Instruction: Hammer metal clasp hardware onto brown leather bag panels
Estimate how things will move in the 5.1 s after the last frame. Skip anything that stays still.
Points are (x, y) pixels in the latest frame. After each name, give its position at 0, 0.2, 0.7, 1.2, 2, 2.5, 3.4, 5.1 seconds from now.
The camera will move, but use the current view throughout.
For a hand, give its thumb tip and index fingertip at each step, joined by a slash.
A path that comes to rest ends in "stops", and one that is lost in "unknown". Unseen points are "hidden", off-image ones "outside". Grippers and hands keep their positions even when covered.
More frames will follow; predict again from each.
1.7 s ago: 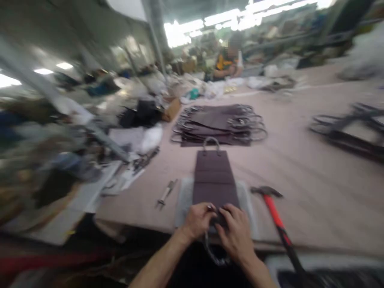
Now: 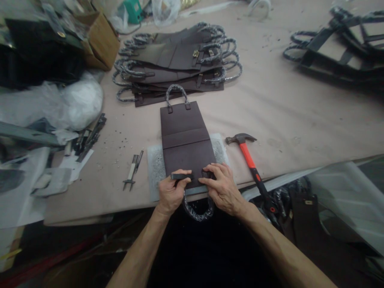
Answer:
red-handled claw hammer: (251, 164) (251, 164) (251, 164) (251, 164) (251, 164) (251, 165) (233, 196) (250, 163)
flat black chisel punch: (180, 176) (181, 176) (178, 176) (181, 176) (194, 177) (193, 182) (191, 185) (106, 161)
left hand: (189, 176)/(188, 173) (189, 176)/(189, 173) (187, 176)/(188, 173) (189, 176)/(189, 173) (195, 176)/(195, 173) (195, 178)/(198, 175) (195, 177)/(197, 174) (117, 157)/(120, 162)
right hand: (212, 186)/(199, 182) (211, 186)/(199, 182) (207, 186)/(194, 181) (207, 186)/(194, 182) (227, 182)/(219, 177) (248, 169)/(247, 164) (244, 211)/(257, 220) (198, 183)/(197, 165)

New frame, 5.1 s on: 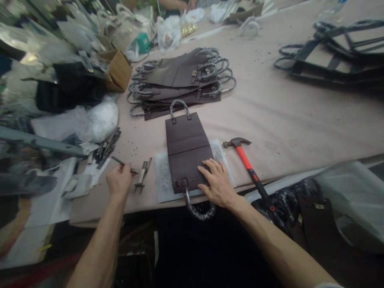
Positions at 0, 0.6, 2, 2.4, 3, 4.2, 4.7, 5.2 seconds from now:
red-handled claw hammer: (248, 165) (248, 165) (248, 165) (248, 165) (248, 165) (245, 163) (263, 179) (229, 187)
flat black chisel punch: (123, 165) (127, 166) hidden (130, 173) stops
thin metal hole punch: (148, 167) (148, 167) hidden (183, 171) (187, 173) (192, 178) (194, 178) (196, 179)
left hand: (130, 163)/(132, 168) (144, 179)/(141, 176) unknown
right hand: (200, 185)/(199, 168) (199, 181)/(198, 167) (198, 191)/(199, 173) (199, 185)/(198, 169) (199, 185)/(199, 168) (241, 168)/(244, 172) (237, 198)/(241, 201) (235, 195)/(244, 204)

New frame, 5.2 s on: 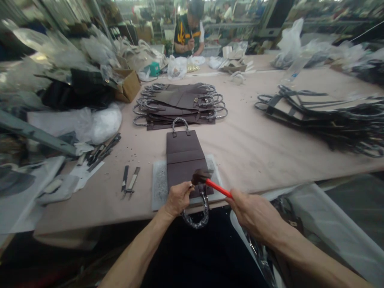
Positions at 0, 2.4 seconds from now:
red-handled claw hammer: (221, 190) (248, 174)
right hand: (227, 195)/(234, 204) (203, 193)/(209, 177)

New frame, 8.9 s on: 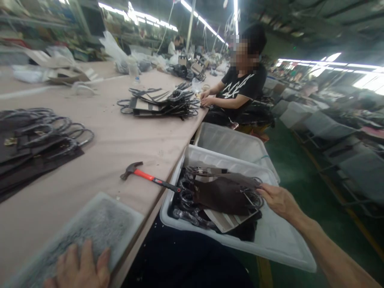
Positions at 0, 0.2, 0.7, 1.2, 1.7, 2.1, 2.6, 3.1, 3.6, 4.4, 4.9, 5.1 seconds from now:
brown leather bag panel with gold clasp: (223, 192) (252, 153) (194, 185) (54, 186) (53, 234) (68, 226) (67, 226) (66, 221) (63, 225) stops
right hand: (255, 189)/(259, 195) (322, 171)/(307, 160) unknown

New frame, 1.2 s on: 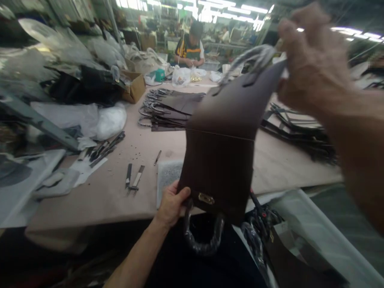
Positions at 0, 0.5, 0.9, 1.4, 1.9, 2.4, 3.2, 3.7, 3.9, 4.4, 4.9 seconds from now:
brown leather bag panel with gold clasp: (221, 144) (191, 162) (195, 164) stops
two-pronged metal punch: (137, 179) (137, 179) (137, 179) (137, 179) (137, 179) (137, 179) (138, 176) (148, 170) (164, 171) (173, 184) (175, 188)
left hand: (193, 190)/(191, 187) (186, 188)/(185, 187) (187, 192)/(183, 196) (189, 190)/(187, 186) (193, 190)/(193, 187) (130, 177)/(130, 179) (140, 183)/(133, 185) (155, 173)/(150, 175) (172, 174)/(169, 174) (181, 186)/(180, 180) (182, 189)/(182, 184)
right hand: (281, 82)/(286, 84) (208, 195)/(206, 185) (208, 198)/(205, 186) (210, 194)/(206, 185) (204, 188)/(202, 181) (200, 186)/(199, 182) (201, 187)/(199, 182) (197, 192)/(189, 187) (198, 193)/(189, 191) (197, 191)/(191, 188) (198, 191)/(192, 187)

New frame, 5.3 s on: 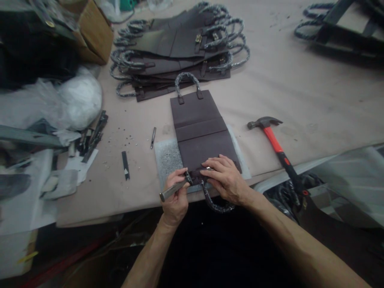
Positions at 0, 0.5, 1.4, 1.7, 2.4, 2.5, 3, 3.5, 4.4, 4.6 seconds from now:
red-handled claw hammer: (278, 148) (278, 148) (278, 148) (278, 148) (273, 150) (286, 147) (241, 209) (266, 174) (282, 154) (282, 154)
two-pronged metal punch: (176, 187) (174, 188) (181, 178) (187, 175) (192, 172) (192, 170) (199, 174) (193, 173) (190, 177) (179, 171)
left hand: (186, 182)/(185, 180) (184, 183)/(184, 180) (190, 175)/(192, 174) (192, 176)/(195, 173) (193, 177)/(197, 174) (194, 177)/(197, 175) (195, 177)/(199, 176) (194, 177)/(198, 174) (196, 177)/(197, 173) (192, 175)/(193, 171)
right hand: (209, 178)/(200, 174) (209, 177)/(200, 173) (210, 178)/(201, 173) (232, 168)/(227, 159) (270, 156)/(276, 165) (278, 178)/(281, 181) (273, 226)/(276, 230) (270, 197)/(285, 205) (238, 172)/(233, 162) (241, 172)/(236, 162)

